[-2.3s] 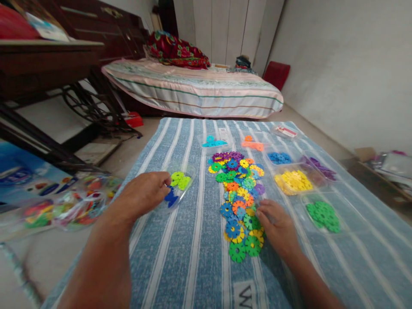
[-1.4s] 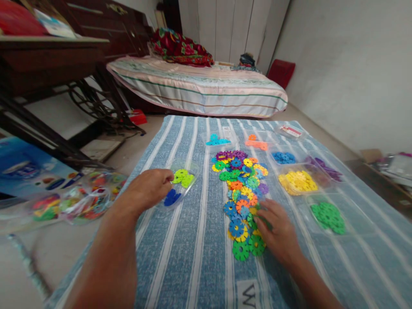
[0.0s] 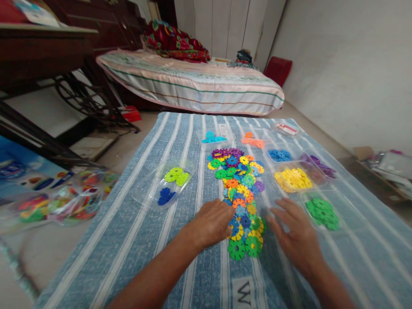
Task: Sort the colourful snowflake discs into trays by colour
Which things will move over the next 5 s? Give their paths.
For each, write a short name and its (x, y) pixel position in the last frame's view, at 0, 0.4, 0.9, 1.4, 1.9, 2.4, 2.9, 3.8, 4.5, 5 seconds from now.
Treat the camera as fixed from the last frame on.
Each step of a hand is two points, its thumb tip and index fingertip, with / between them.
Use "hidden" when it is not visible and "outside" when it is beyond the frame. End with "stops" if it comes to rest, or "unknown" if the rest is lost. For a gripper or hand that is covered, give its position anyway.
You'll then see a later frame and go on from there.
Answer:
small dark blue snowflake disc: (245, 221) (246, 222) (215, 202) (193, 199) (173, 197) (155, 195) stops
large green snowflake disc: (253, 246) (253, 246) (253, 246) (253, 246) (253, 246) hidden hidden (254, 243) (257, 228) hidden
left hand: (228, 228)/(229, 225) (229, 226)/(230, 224) (212, 204)/(213, 208) (158, 190)/(162, 193) (167, 182)/(171, 182) (214, 213)/(217, 215) (221, 221)/(222, 225) (233, 231)/(232, 233) (237, 237)/(240, 236) (232, 231)/(233, 234)
right hand: (274, 219)/(272, 211) (251, 225)/(248, 221) (251, 222)/(246, 217) (230, 234)/(227, 226) (271, 168)/(271, 171) (238, 228)/(237, 217) (240, 229)/(239, 232) (255, 250)/(250, 236) (262, 241)/(257, 240) (290, 222)/(288, 214)

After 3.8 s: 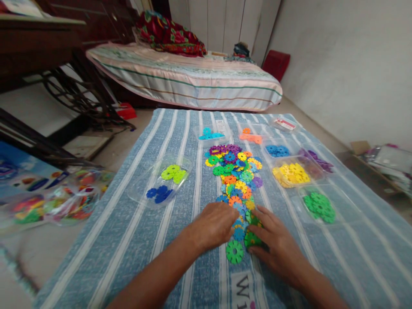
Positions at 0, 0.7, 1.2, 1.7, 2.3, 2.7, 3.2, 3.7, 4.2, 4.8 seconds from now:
large green snowflake disc: (252, 239) (254, 224) hidden hidden hidden hidden hidden hidden hidden hidden
small light blue snowflake disc: hidden hidden hidden (210, 201) (178, 199) (157, 197) stops
left hand: (230, 227)/(229, 230) (235, 233)/(238, 232) (229, 227)/(230, 230) (203, 201)/(207, 203) (161, 188)/(163, 190) (231, 225)/(234, 228) (236, 231)/(239, 232) (168, 183)/(170, 186) (195, 196)/(193, 202) (235, 229)/(235, 226)
right hand: (253, 245)/(248, 231) (260, 236)/(254, 235) (287, 216)/(285, 209) (247, 230)/(241, 225) (243, 236)/(239, 236) (249, 238)/(248, 242) (252, 237)/(249, 241) (290, 189)/(291, 192) (249, 218)/(244, 216) (246, 231)/(242, 225)

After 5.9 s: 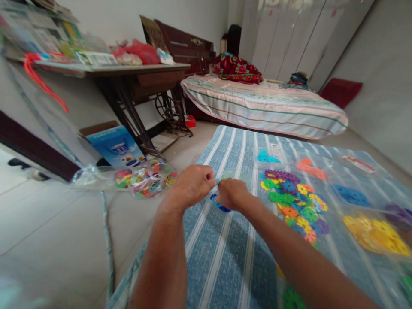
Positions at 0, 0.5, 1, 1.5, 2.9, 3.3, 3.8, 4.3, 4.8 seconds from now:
small light blue snowflake disc: (214, 197) (215, 199) (232, 189) (275, 212) hidden hidden hidden hidden hidden
left hand: (212, 183)/(209, 188) (210, 183)/(209, 188) (224, 184)/(222, 190) (273, 208)/(270, 214) (284, 211)/(274, 224) (288, 211)/(278, 224) (289, 213)/(279, 224) (289, 216)/(280, 224) (289, 217)/(279, 224)

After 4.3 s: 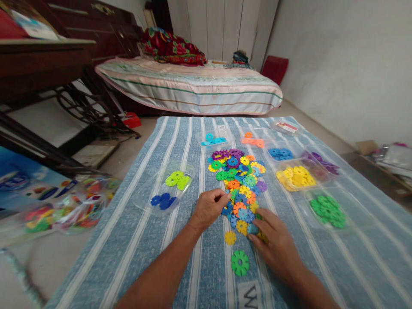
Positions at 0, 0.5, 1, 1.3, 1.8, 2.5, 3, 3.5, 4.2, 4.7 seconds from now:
orange snowflake disc: (239, 209) (239, 209) (239, 209) (239, 209) (239, 209) (239, 209) (239, 209) (244, 220) (257, 207) (256, 155)
right hand: (254, 235)/(252, 224) (260, 229)/(256, 228) (246, 215)/(241, 212) (247, 218)/(240, 210) (243, 203)/(243, 208) (236, 178)/(233, 179) (239, 214)/(236, 206) (250, 220)/(246, 219) (261, 207)/(261, 211) (262, 153)/(260, 156)

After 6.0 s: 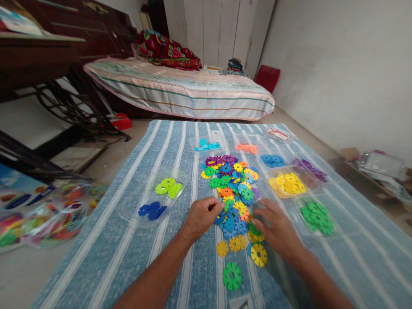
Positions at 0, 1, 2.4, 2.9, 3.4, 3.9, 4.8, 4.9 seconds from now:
large green snowflake disc: (255, 228) (318, 222) hidden hidden hidden hidden hidden hidden
large yellow snowflake disc: (259, 254) (259, 254) (259, 254) (261, 249) (274, 227) hidden hidden hidden
right hand: (255, 221)/(253, 215) (305, 217)/(303, 213) (291, 202)/(289, 196) (261, 257)/(258, 241) (278, 221)/(280, 225) (257, 235)/(254, 227) (290, 199)/(289, 195) (274, 215)/(271, 211)

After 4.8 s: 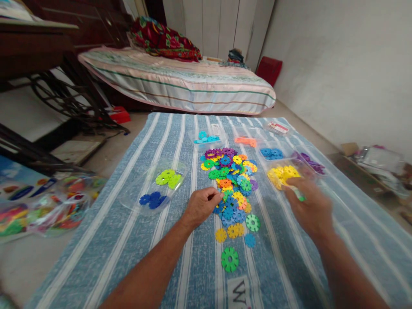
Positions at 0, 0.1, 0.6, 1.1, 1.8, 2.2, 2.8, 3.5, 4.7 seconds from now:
small yellow snowflake disc: (221, 234) (221, 234) (221, 234) (221, 234) (220, 236) (234, 223) (304, 176) hidden hidden
large green snowflake disc: (230, 259) (230, 259) (230, 259) (230, 259) (230, 259) (230, 259) (229, 259) (320, 210) hidden
left hand: (222, 195)/(219, 204) (222, 195)/(219, 204) (222, 195)/(218, 204) (222, 196)/(219, 204) (222, 195)/(219, 204) (222, 196)/(219, 204) (223, 195)/(218, 204) (222, 195)/(217, 204) (222, 189)/(218, 192)
right hand: (286, 189)/(285, 185) (270, 204)/(268, 200) (236, 236)/(241, 229) (246, 229)/(248, 234) (223, 243)/(222, 235) (240, 222)/(236, 222) (228, 263)/(230, 247) (306, 207)/(307, 203) (238, 208)/(246, 191)

